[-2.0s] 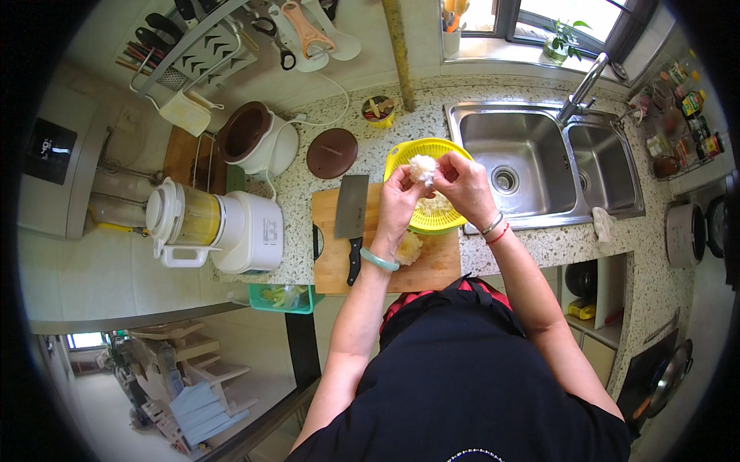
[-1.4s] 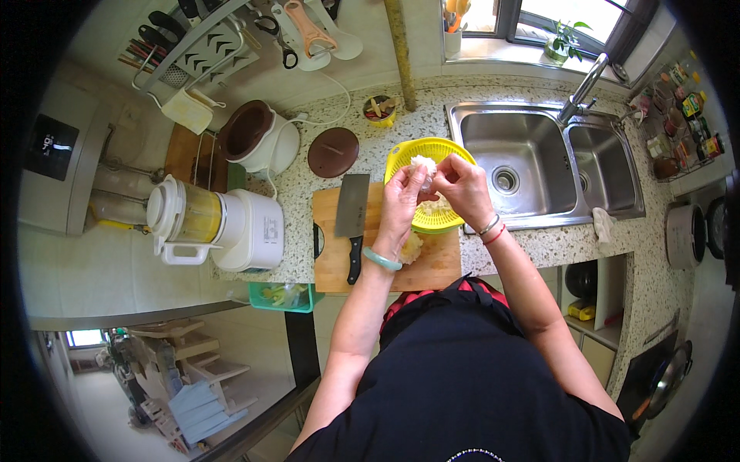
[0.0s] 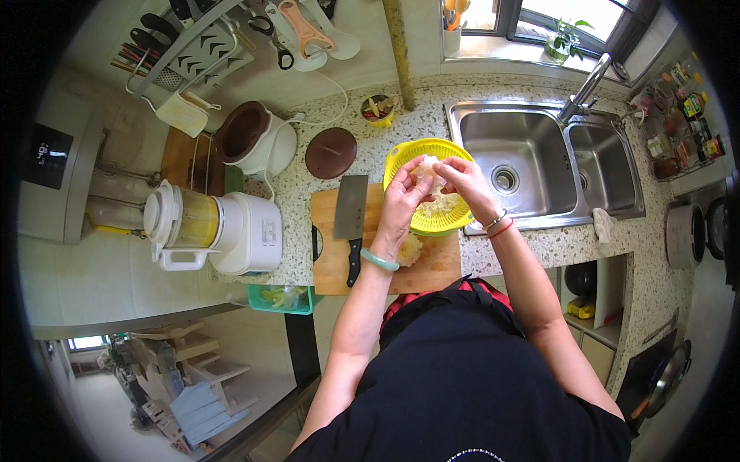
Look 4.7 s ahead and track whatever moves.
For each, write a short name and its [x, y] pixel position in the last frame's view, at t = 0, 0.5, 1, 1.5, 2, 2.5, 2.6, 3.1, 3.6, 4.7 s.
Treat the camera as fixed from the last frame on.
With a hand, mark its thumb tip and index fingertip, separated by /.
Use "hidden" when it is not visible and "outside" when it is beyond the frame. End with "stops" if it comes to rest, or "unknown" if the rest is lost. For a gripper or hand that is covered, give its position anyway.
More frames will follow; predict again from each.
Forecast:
white snow fungus piece: [427, 170] [434, 171] [435, 171] [444, 171] [426, 174] [419, 170] [418, 170] [419, 176] [419, 178] [417, 172]
left hand: [427, 175]/[426, 160] [427, 177]/[426, 158] [429, 182]/[428, 160] [422, 184]/[425, 168] [429, 177]/[431, 176] [423, 177]/[422, 172] stops

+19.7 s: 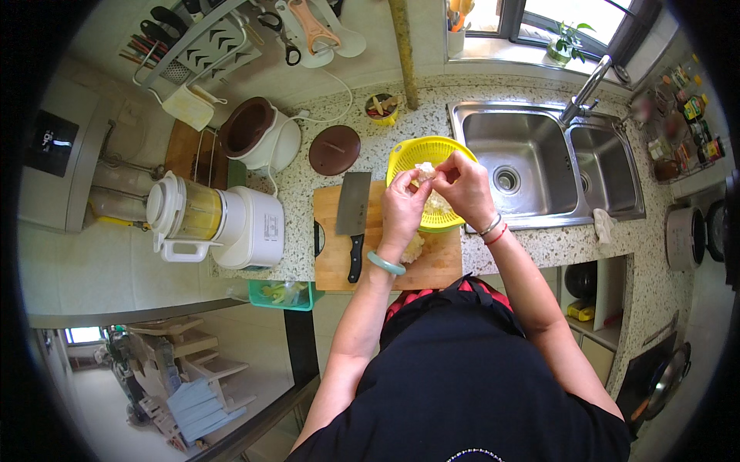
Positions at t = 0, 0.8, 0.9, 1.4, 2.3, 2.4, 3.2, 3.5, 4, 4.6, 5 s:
left hand: [431, 180]/[425, 174] [428, 175]/[432, 169] [428, 174]/[431, 169] [427, 177]/[432, 172] [429, 178]/[434, 178] [428, 177]/[434, 176] [428, 176]/[429, 174] [432, 177]/[434, 178] [419, 172]/[424, 169] [420, 170]/[423, 165] [415, 174]/[419, 168]
right hand: [439, 172]/[444, 169] [436, 171]/[441, 165] [437, 172]/[441, 165] [433, 174]/[444, 172] [434, 176]/[445, 174] [435, 174]/[445, 175] [438, 168]/[438, 164] [436, 173]/[441, 172] [437, 169]/[437, 169] [434, 170]/[440, 168] [453, 164]/[453, 163]

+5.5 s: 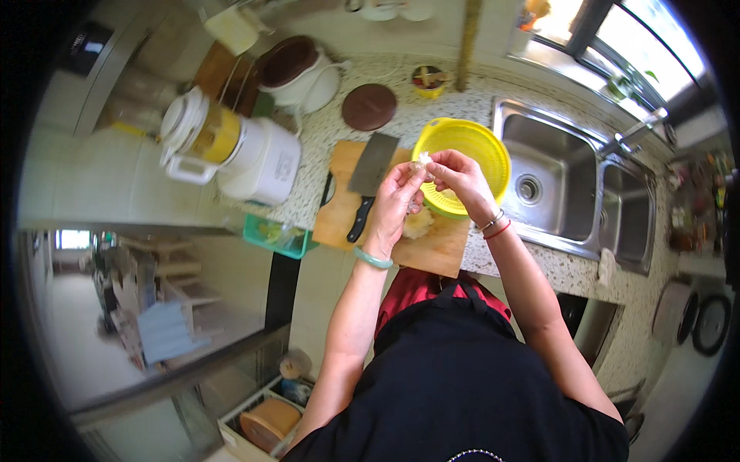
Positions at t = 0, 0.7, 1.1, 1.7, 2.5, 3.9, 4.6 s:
white snow fungus piece: [423, 162] [263, 228] [287, 232] [304, 199] [459, 176] [455, 159] [456, 158]
left hand: [419, 172]/[420, 169] [265, 233]/[267, 230] [280, 235]/[282, 236] [287, 193]/[306, 181] [449, 167]/[457, 164] [452, 159]/[452, 155] [456, 161]/[457, 156]
right hand: [429, 164]/[426, 163] [269, 227]/[269, 224] [286, 225]/[288, 223] [315, 202]/[315, 192] [472, 173]/[472, 165] [465, 162]/[468, 157] [463, 160]/[471, 163]

